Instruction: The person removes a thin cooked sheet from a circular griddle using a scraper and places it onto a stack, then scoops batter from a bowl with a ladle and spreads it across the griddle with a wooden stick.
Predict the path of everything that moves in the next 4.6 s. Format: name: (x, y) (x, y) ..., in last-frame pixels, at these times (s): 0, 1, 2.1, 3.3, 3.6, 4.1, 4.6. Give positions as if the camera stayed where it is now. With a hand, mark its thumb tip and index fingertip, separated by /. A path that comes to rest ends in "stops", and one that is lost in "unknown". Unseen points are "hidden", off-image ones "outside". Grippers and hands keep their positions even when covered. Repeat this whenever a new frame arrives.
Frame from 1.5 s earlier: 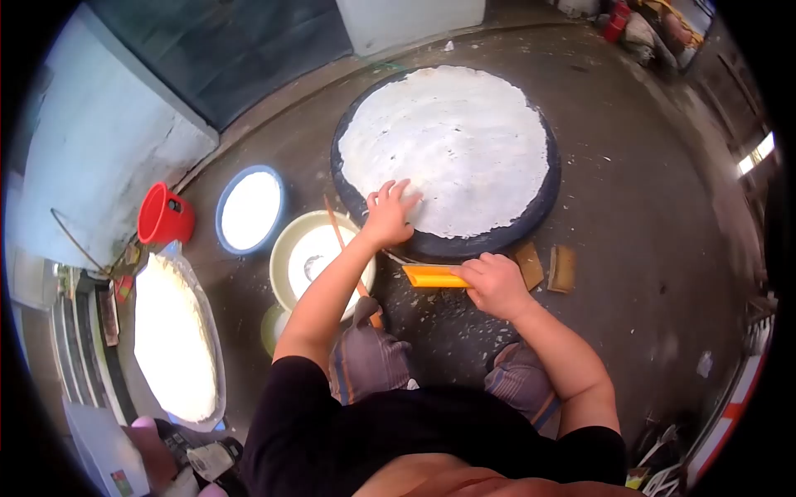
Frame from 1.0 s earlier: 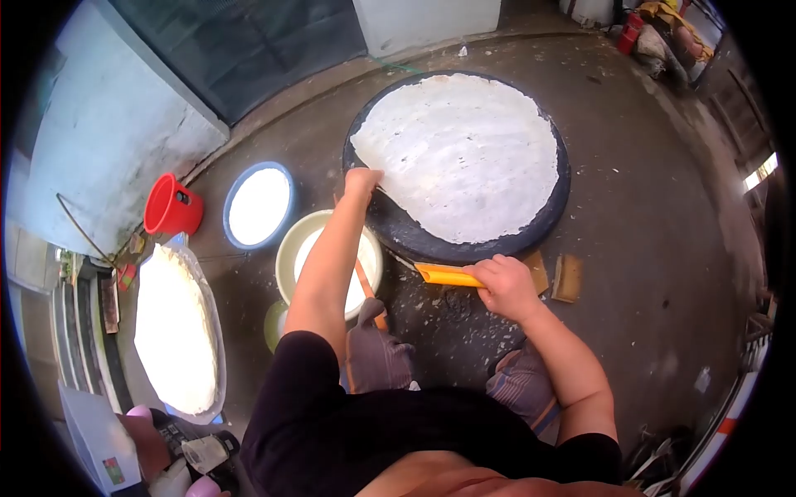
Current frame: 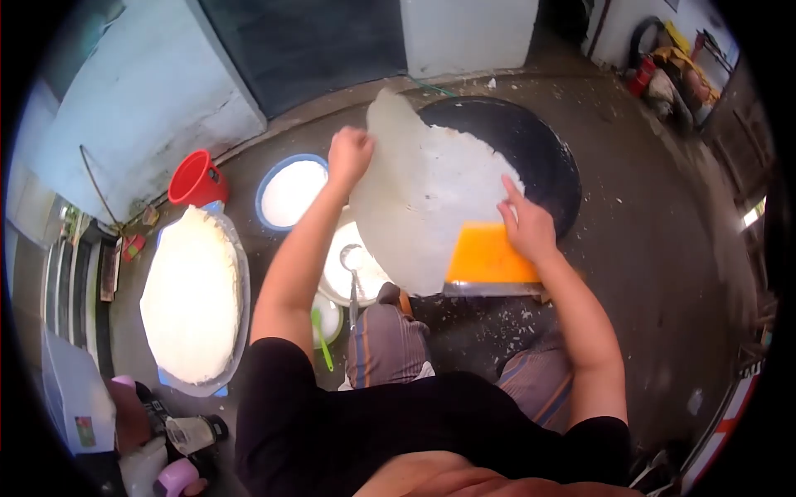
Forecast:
thin round white cooked sheet: (425, 199) (162, 253) (193, 303) stops
orange scraper with metal blade: (493, 260) (263, 245) (322, 220) (205, 247) stops
long flat wooden stick: (404, 302) (404, 302) (404, 302) (382, 251) (378, 206) (480, 140) (575, 206)
left hand: (368, 141)/(365, 143) (106, 324)/(99, 314) (269, 336)/(247, 307) (312, 335)/(316, 330) (319, 338)/(321, 333) (328, 342)/(330, 337) (333, 334)/(337, 329)
right hand: (501, 213)/(507, 181) (178, 221)/(162, 226) (307, 235)/(297, 236) (396, 297)/(410, 293) (427, 251)/(422, 238) (493, 171)/(492, 157) (562, 224)/(567, 216)

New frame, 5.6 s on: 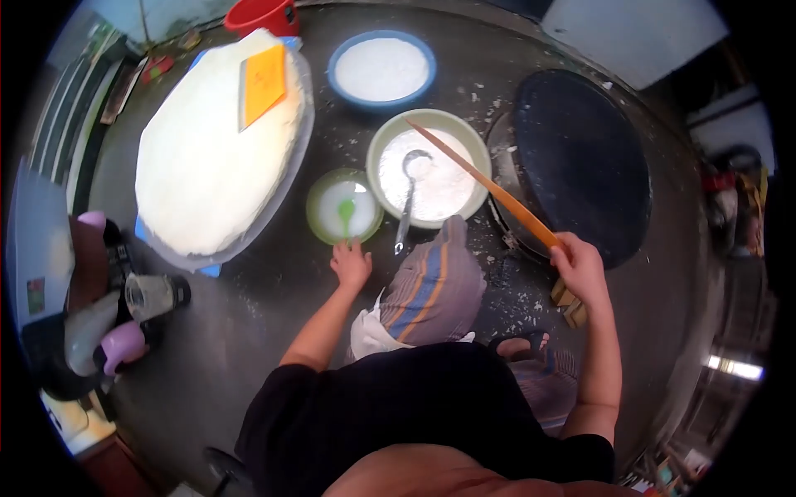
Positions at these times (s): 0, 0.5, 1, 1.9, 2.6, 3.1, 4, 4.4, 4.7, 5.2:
long flat wooden stick: (491, 186) (387, 200) (413, 207) (541, 224) (534, 236) (539, 236) (539, 238) (543, 229) (546, 226) (566, 236)
metal ladle: (409, 199) (409, 199) (409, 199) (416, 207) (424, 168) (412, 200) (391, 182) (423, 209) (417, 193) (465, 135)
left hand: (365, 255)/(354, 235) (350, 255)/(351, 256) (351, 252)/(348, 252) (400, 223)/(395, 224) (421, 196)/(415, 199) (405, 221)/(401, 225) (389, 209)/(383, 211) (415, 216)/(423, 224) (404, 216)/(416, 221) (463, 160)/(473, 167)
right hand: (557, 251)/(554, 234) (424, 206)/(419, 203) (466, 229)/(464, 214) (556, 301)/(556, 297) (554, 317)/(556, 312) (558, 316)/(560, 310) (554, 318)/(556, 313) (555, 312)/(557, 312) (557, 314)/(557, 314) (569, 315)/(570, 311)

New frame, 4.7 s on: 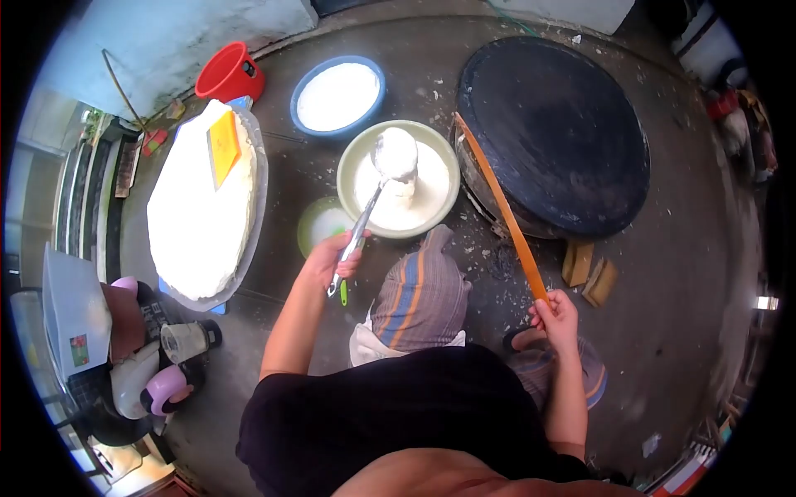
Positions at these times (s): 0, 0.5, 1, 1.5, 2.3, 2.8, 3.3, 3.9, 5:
long flat wooden stick: (505, 209) (529, 214) (559, 163) (531, 121) (530, 121) (525, 88) (514, 97) (539, 92) (565, 87)
metal ladle: (369, 209) (370, 143) (482, 73) (487, 94) (510, 43) (426, 123) (405, 187) stops
left hand: (350, 234)/(365, 236) (351, 175)/(372, 176) (473, 98)/(479, 104) (483, 130)/(488, 126) (489, 52)/(511, 54) (403, 147)/(425, 143) (386, 211)/(404, 206) stops
right hand: (538, 302)/(539, 302) (550, 301)/(552, 296) (582, 242)/(589, 216) (560, 183)/(559, 160) (563, 175)/(558, 152) (558, 147)/(557, 130) (543, 151)/(543, 130) (554, 130)/(557, 113) (573, 129)/(578, 111)

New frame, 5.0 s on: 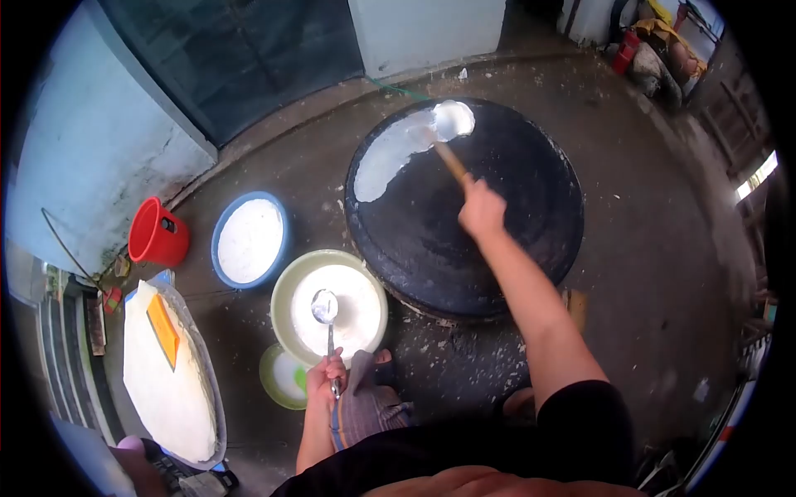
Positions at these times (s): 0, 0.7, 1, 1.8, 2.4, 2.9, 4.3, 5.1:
long flat wooden stick: (450, 159) (484, 148) (461, 175) (539, 193) (558, 170) (518, 179) (470, 212) (481, 225)
metal ladle: (331, 338) (330, 338) (324, 339) (314, 340) (316, 349) (320, 344) (322, 346) (312, 357)
left hand: (325, 355)/(339, 349) (322, 356)/(337, 351) (320, 355)/(332, 350) (308, 356)/(322, 352) (307, 366)/(324, 359) (314, 359)/(331, 352) (317, 367)/(335, 359) unknown
right hand: (474, 202)/(474, 178) (488, 190)/(494, 171) (480, 235)/(484, 205) (550, 247)/(553, 232) (568, 190)/(563, 179) (542, 208)/(538, 200) (509, 238)/(501, 228) (503, 267)/(500, 256)

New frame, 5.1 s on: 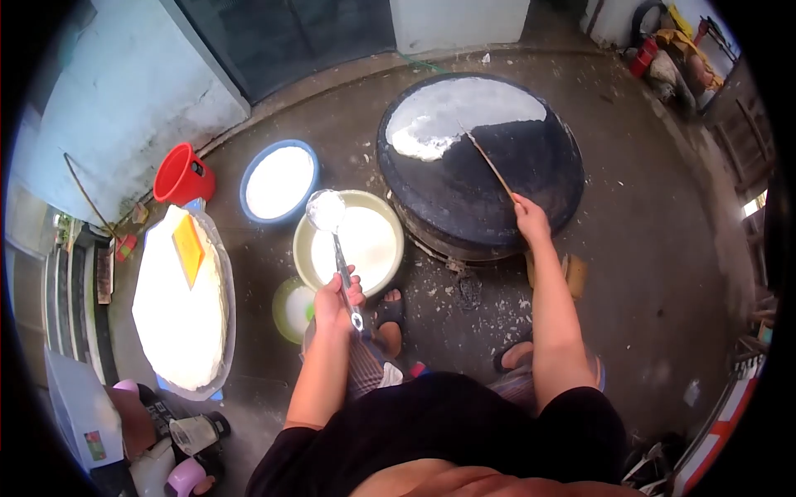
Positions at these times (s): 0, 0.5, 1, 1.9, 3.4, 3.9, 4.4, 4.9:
long flat wooden stick: (493, 169) (461, 207) (401, 198) (408, 242) (470, 251) (533, 231) (562, 214) (572, 175)
metal ladle: (338, 260) (331, 266) (323, 266) (319, 269) (345, 265) (358, 263) (370, 255) (379, 242)
right hand: (510, 207)/(507, 198) (472, 267)/(477, 253) (398, 232)/(409, 200) (399, 278)/(420, 244) (484, 286)/(487, 263) (544, 278)/(545, 257) (581, 261)/(580, 241) (589, 212)/(586, 196)

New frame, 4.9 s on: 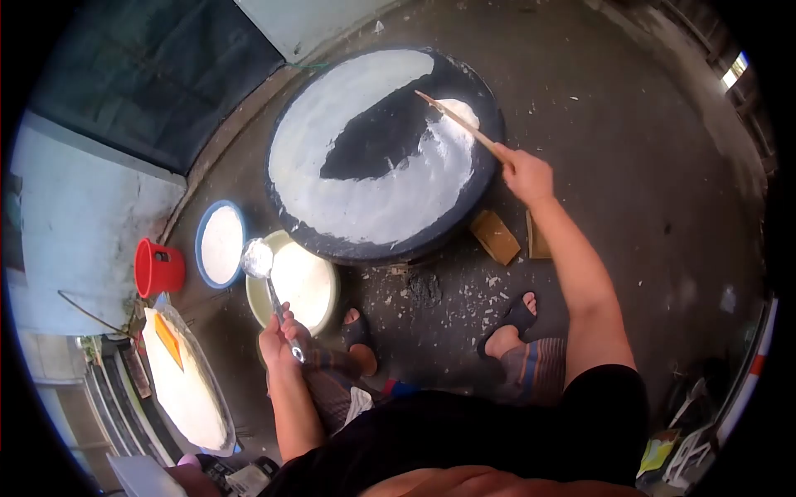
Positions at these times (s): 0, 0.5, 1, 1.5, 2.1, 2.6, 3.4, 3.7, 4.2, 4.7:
long flat wooden stick: (470, 129) (447, 119) (448, 56) (474, 104) (408, 130) (402, 130) (373, 168) (404, 178) (370, 192) (357, 209)
metal ladle: (274, 298) (277, 288) (276, 283) (274, 294) (265, 307) (262, 313) (257, 315) stops
left hand: (271, 314)/(283, 304) (272, 306)/(285, 295) (274, 302)/(287, 291) (269, 311)/(283, 299) (264, 324)/(275, 313) (261, 329)/(273, 320) (258, 331)/(269, 322) stops
right hand: (510, 167)/(499, 148) (505, 139)/(493, 122) (483, 85)/(477, 79) (489, 121)/(485, 114) (446, 155)/(441, 148) (422, 154)/(421, 147) (404, 182)/(396, 173) (429, 187)/(420, 171) (398, 239)/(393, 212) (401, 252)/(389, 232)

